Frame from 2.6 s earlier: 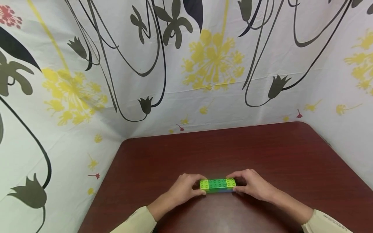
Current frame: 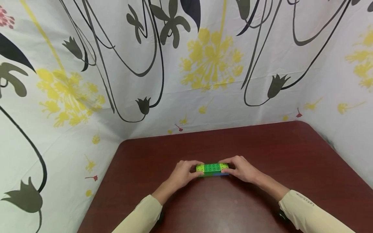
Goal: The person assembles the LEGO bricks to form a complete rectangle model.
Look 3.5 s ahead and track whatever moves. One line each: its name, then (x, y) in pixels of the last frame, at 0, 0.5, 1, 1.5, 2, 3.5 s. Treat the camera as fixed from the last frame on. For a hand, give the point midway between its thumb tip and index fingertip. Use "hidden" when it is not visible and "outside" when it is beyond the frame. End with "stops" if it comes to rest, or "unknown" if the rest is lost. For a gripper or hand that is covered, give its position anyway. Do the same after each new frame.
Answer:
right hand: (223, 167) (225, 162) (228, 166) stops

